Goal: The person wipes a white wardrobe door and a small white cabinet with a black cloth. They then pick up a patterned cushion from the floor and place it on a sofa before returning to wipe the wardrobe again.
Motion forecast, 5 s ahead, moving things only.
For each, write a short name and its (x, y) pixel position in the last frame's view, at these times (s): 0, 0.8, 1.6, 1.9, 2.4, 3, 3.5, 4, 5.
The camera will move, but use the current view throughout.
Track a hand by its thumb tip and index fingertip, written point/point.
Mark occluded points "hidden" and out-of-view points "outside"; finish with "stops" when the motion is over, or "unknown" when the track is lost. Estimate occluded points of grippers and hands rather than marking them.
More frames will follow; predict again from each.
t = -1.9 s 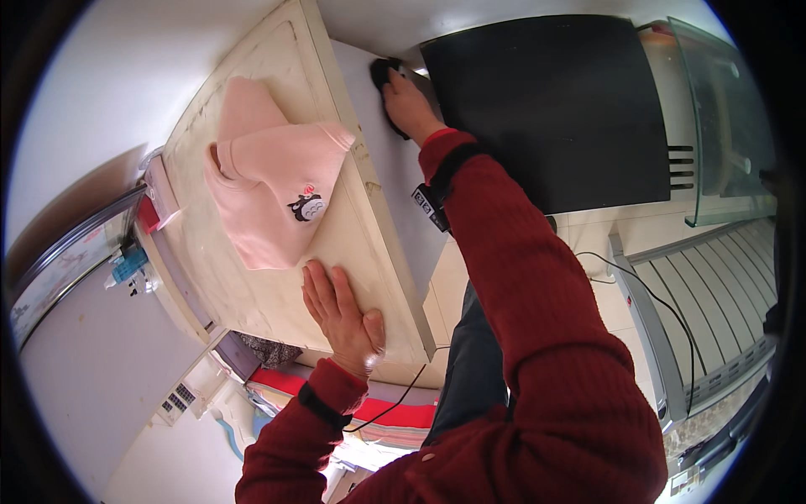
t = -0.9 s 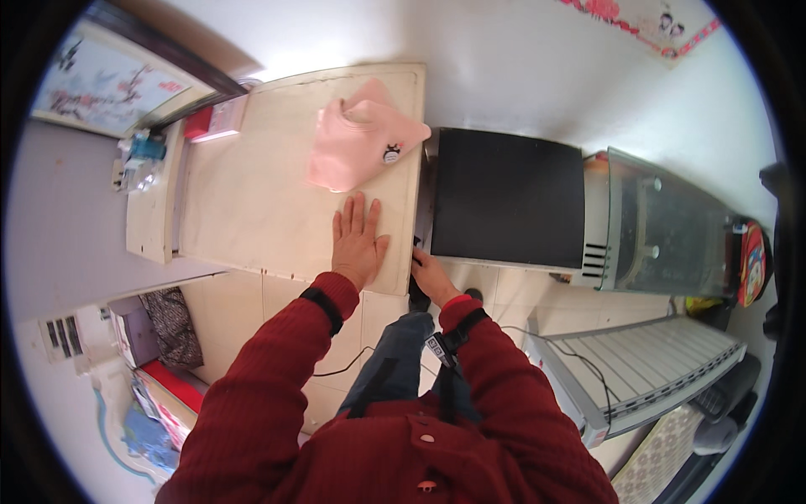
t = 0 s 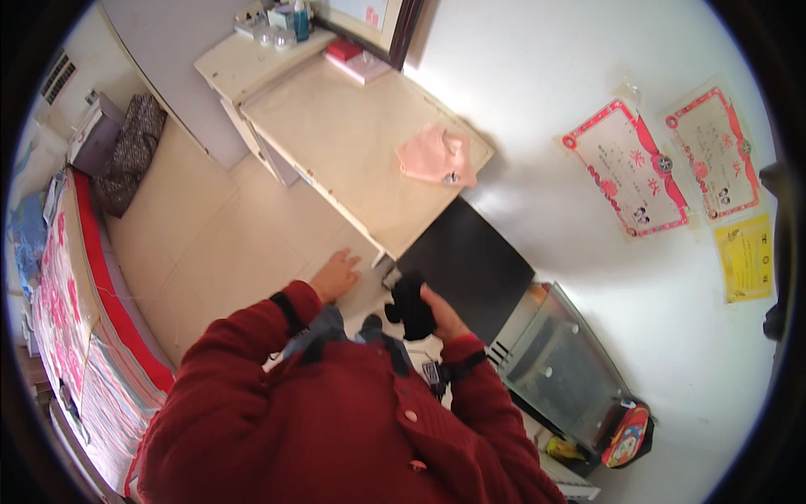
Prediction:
black cloth: (411, 306) (289, 220) (215, 119) (187, 104) hidden hidden outside outside outside
left hand: (358, 276)/(359, 255) (193, 236)/(204, 236) (150, 176)/(157, 177) (134, 135)/(141, 136) (106, 37)/(99, 25) (122, 24)/(115, 9) stops
right hand: (421, 285)/(403, 284) (290, 203)/(286, 199) (216, 104)/(212, 110) (186, 94)/(186, 96) unknown

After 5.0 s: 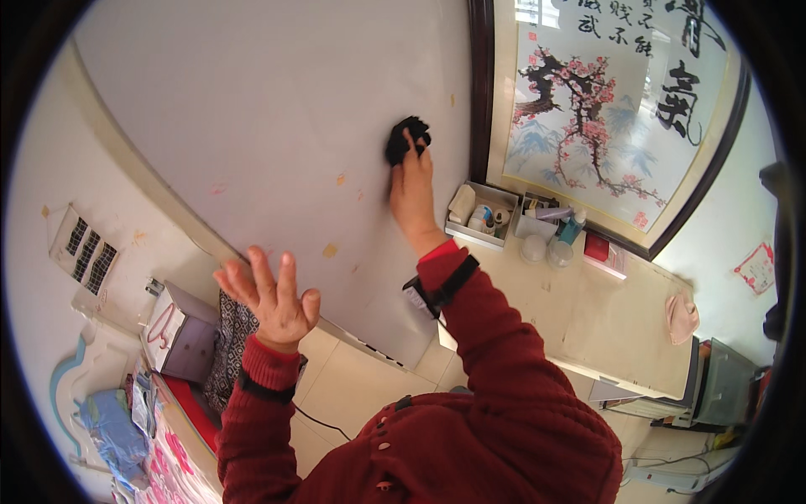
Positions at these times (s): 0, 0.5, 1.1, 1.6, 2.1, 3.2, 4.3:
black cloth: (407, 139) (463, 111) (424, 187) (348, 276) (450, 152) (420, 220) (436, 251)
left hand: (312, 292)/(287, 249) (307, 294)/(272, 255) (313, 283)/(291, 237) (313, 287)/(295, 239) (306, 300)/(274, 256) (315, 284)/(299, 236) (308, 309)/(290, 256)
right hand: (400, 169)/(404, 134) (457, 120)/(466, 109) (416, 199)/(428, 181) (345, 306)/(343, 271) (446, 162)/(454, 150) (411, 230)/(425, 214) (434, 248)/(436, 249)

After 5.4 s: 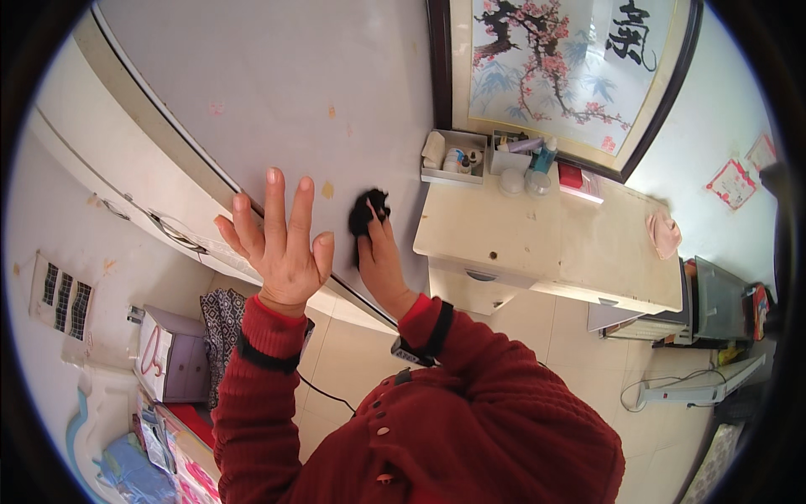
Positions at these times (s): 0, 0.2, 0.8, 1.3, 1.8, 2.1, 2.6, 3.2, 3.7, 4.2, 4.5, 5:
black cloth: (368, 212) (368, 135) (422, 49) (412, 54) (316, 88) (219, 66) outside outside outside (204, 67) hidden outside
left hand: (319, 229)/(306, 180) (312, 237)/(300, 189) (316, 257)/(279, 217) (314, 244)/(293, 205) (327, 232)/(295, 197) (327, 235)/(297, 205) (326, 259)/(291, 231) (327, 259)/(295, 228) (330, 230)/(314, 192) (334, 227)/(316, 190) (331, 234)/(314, 198) (327, 255)/(302, 221)
right hand: (365, 241)/(370, 205) (367, 167)/(367, 127) (420, 56)/(426, 46) (408, 65)/(414, 50) (322, 130)/(303, 88) (239, 111)/(180, 99) outside outside outside (227, 106)/(164, 95) unknown

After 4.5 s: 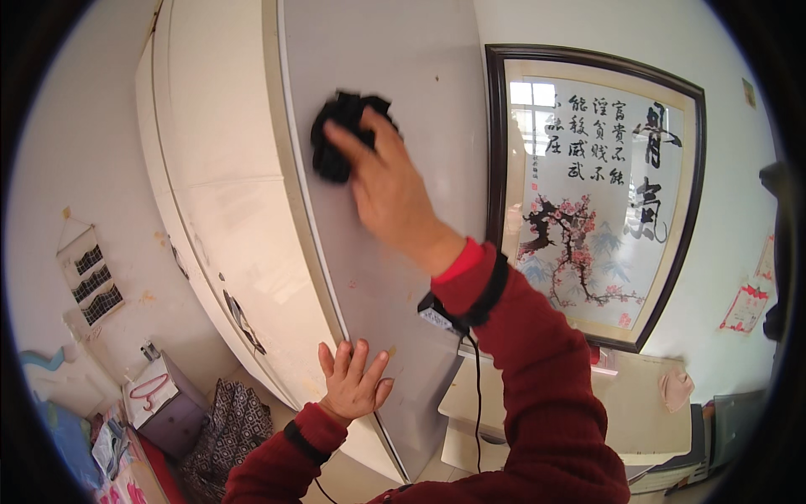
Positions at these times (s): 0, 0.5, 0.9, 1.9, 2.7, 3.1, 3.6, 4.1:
black cloth: (349, 132) (461, 91) (481, 133) (335, 84) (459, 48) (478, 115) (447, 130) (332, 9)
left hand: (386, 378)/(384, 351) (379, 391)/(373, 364) (379, 391)/(372, 362) (391, 372)/(392, 344) (379, 389)/(373, 362) (376, 383)/(369, 357) (388, 374)/(390, 340) (364, 296)/(369, 249)
right hand: (360, 172)/(332, 133) (462, 107)/(462, 88) (480, 141)/(485, 131) (342, 124)/(323, 71) (459, 60)/(459, 44) (478, 120)/(482, 111) (445, 145)/(448, 118) (344, 42)/(318, 2)

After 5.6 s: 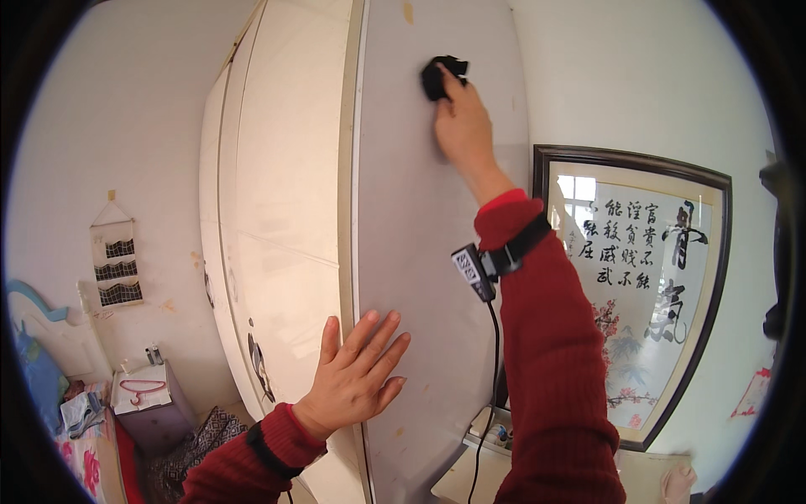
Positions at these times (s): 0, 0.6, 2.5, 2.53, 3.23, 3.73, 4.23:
black cloth: (442, 77) (421, 72) (424, 120) (417, 131) (454, 246) (415, 427) (493, 341)
left hand: (393, 380)/(404, 341) (394, 380)/(402, 342) (364, 423)/(375, 385) (362, 423)/(371, 383) (362, 429)/(358, 391) (371, 443)/(357, 412) (366, 445)/(351, 413)
right hand: (445, 105)/(439, 71) (428, 103)/(415, 68) (430, 148)/(427, 103) (422, 163)/(417, 115) (449, 281)/(450, 244) (409, 446)/(406, 421) (486, 356)/(495, 339)

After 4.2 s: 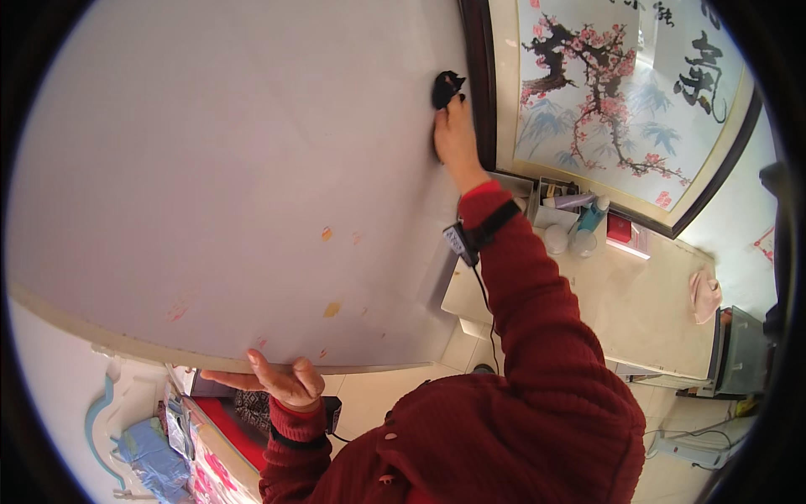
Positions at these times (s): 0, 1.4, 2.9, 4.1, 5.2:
black cloth: (446, 91) (409, 147) (409, 281) (415, 197) (445, 253)
left hand: (295, 365)/(241, 348) (300, 365)/(252, 345) (296, 347)/(270, 317) (294, 359)/(257, 326) (294, 361)/(253, 321)
right hand: (443, 115)/(447, 87) (409, 182)/(398, 138) (403, 299)/(410, 268) (407, 223)/(416, 184) (442, 253)/(452, 246)

